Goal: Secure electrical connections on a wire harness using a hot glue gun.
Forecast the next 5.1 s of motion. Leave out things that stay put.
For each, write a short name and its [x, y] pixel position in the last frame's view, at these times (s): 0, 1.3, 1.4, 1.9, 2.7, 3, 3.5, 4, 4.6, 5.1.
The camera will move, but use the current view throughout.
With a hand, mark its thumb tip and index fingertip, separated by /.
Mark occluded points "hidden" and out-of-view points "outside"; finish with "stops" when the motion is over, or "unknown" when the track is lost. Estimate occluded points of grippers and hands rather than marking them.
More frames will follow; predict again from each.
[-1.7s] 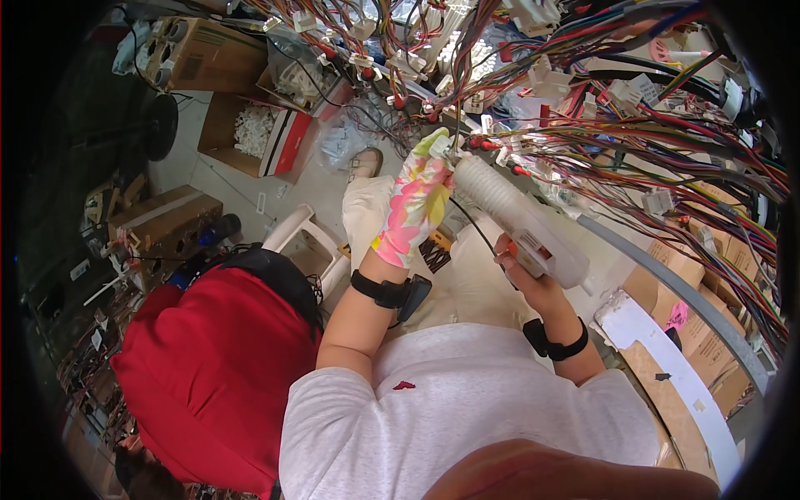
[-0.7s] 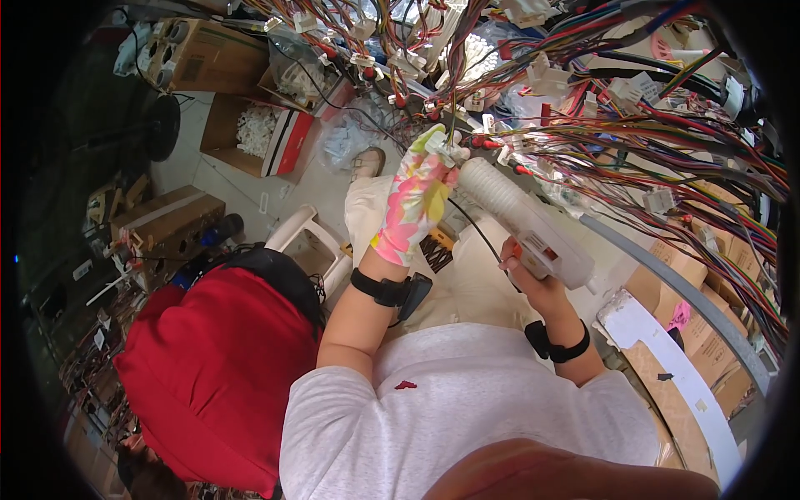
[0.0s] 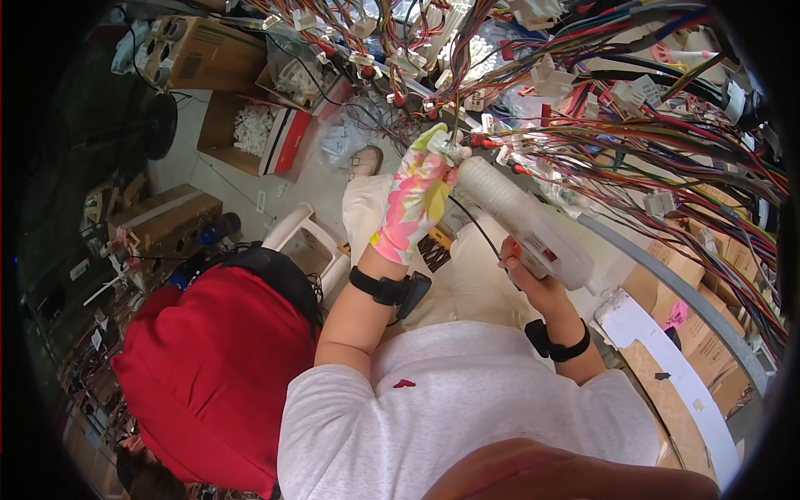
white wire harness connector: [452, 149] [451, 147] [446, 149] [437, 153] stops
left hand: [440, 151]/[441, 127] [431, 148]/[439, 127] [427, 146]/[440, 129] [419, 139]/[448, 142] [421, 135]/[459, 143] [416, 132]/[457, 143] [415, 131]/[455, 143] [418, 130]/[457, 141] [414, 130]/[452, 138] [415, 132]/[457, 144]

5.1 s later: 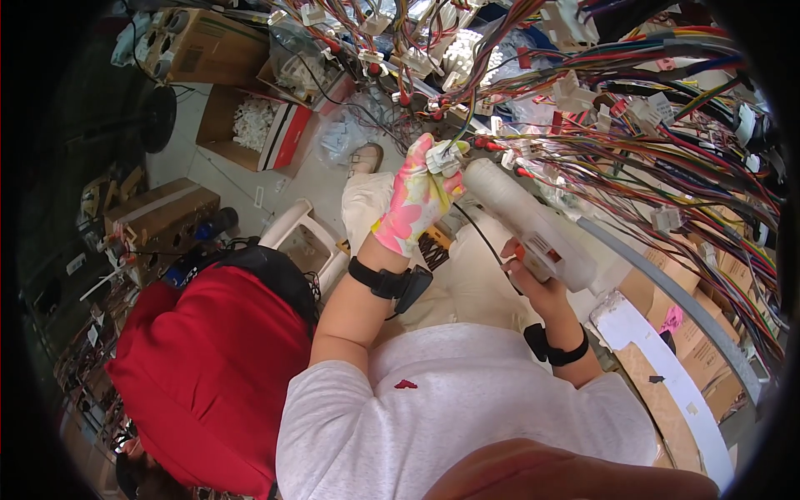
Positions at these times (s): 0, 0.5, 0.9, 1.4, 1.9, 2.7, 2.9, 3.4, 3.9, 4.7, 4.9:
white hot glue gun: [530, 225] [524, 231] [541, 225] [584, 269] [629, 328] [596, 311] [593, 312] [595, 314] [598, 313] [603, 307] [607, 310]
white wire harness connector: [444, 157] [443, 156] [438, 111] hidden hidden hidden hidden hidden hidden hidden hidden
white wire harness connector: hidden hidden hidden hidden [580, 132] [569, 168] [566, 173] [565, 179] [566, 174] stops
left hand: [423, 134]/[466, 148] [418, 132]/[459, 144] [419, 102]/[440, 104] [434, 124]/[460, 134] [552, 109]/[568, 101] [553, 209]/[554, 149] [556, 212]/[553, 158] [559, 216]/[559, 165] [557, 207]/[554, 163] [564, 202]/[559, 149] [565, 206]/[562, 153]
right hand: [513, 265]/[514, 237] [511, 270]/[512, 242] [519, 270]/[522, 231] [545, 324]/[559, 261] [585, 372]/[608, 314] [565, 353]/[584, 307] [566, 351]/[580, 316] [562, 354]/[568, 333] [566, 355]/[568, 338] [571, 348]/[575, 333] [574, 349]/[580, 333]

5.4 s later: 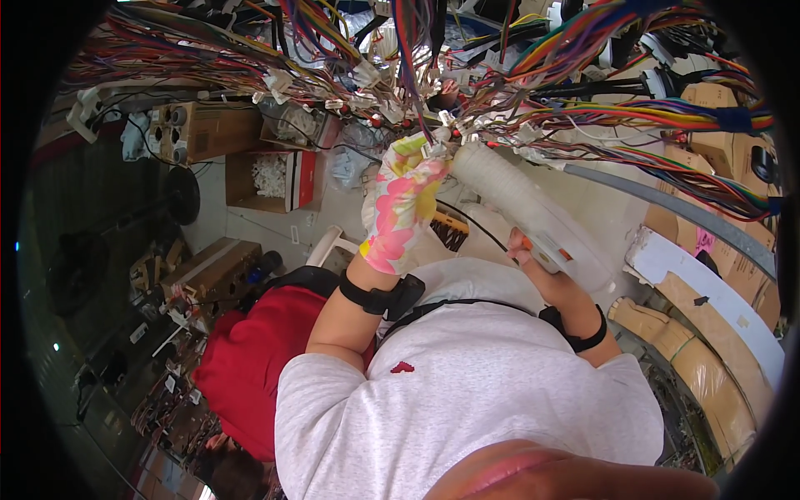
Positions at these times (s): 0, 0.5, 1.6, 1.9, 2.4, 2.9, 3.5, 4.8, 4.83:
left hand: [432, 166]/[420, 139] [409, 162]/[431, 139] [408, 155]/[429, 133] [441, 171]/[450, 147] [408, 156]/[445, 139] [408, 155]/[445, 136] [406, 162]/[446, 140] stops

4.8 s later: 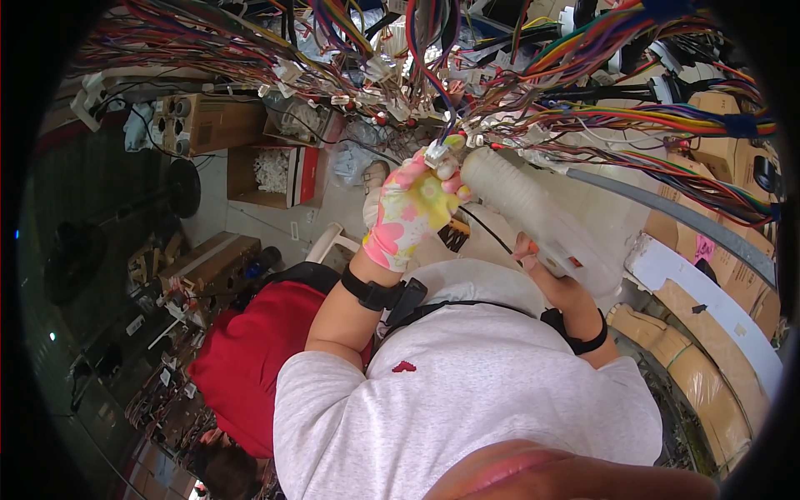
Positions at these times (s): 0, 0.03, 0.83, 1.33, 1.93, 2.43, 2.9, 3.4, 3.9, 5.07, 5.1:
white hot glue gun: [541, 224] [541, 224] [541, 231] [532, 224] [531, 223] [534, 224] [537, 227] [536, 224] [535, 229] [538, 206] [538, 204]
left hand: [414, 158]/[452, 139] [415, 159]/[453, 140] [436, 163]/[441, 129] [429, 164]/[426, 141] [430, 160]/[423, 134] [429, 164]/[427, 141] [424, 164]/[428, 141] [438, 166]/[431, 145] [441, 157]/[431, 127] [424, 123]/[431, 114] [424, 121]/[429, 113]
right hand: [526, 257]/[525, 248] [526, 257]/[524, 248] [527, 265]/[532, 220] [518, 261]/[519, 221] [515, 260]/[511, 233] [516, 263]/[512, 235] [516, 265]/[515, 233] [519, 260]/[514, 233] [523, 264]/[520, 235] [518, 249]/[522, 201] [516, 248]/[520, 200]

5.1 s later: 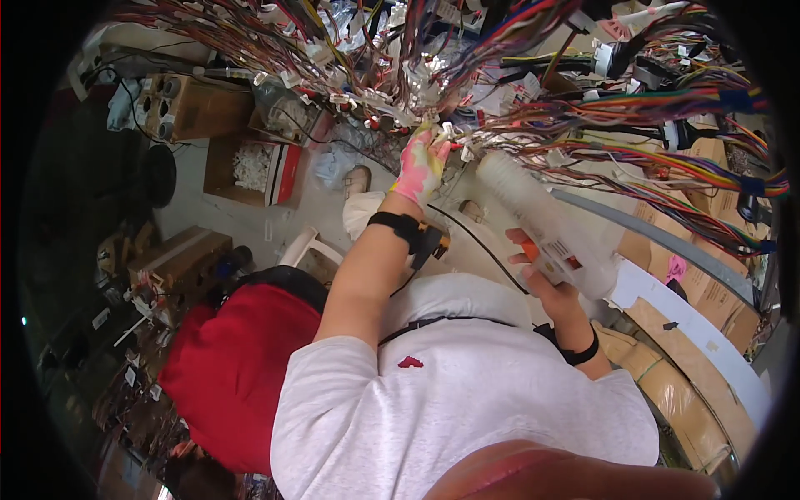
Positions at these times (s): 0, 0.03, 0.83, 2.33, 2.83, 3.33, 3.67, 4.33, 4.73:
white hot glue gun: [548, 227] [547, 226] [525, 223] [506, 224] stops
white wire harness connector: hidden hidden [448, 158] [447, 178] stops
left hand: [427, 132]/[434, 124] [426, 130]/[431, 123] [429, 159]/[443, 150] [438, 181]/[443, 161] [439, 177]/[447, 156] stops
right hand: [525, 267]/[532, 221] [524, 266]/[530, 220] [513, 260]/[515, 223] [499, 253]/[498, 224] [499, 251]/[496, 227] stops

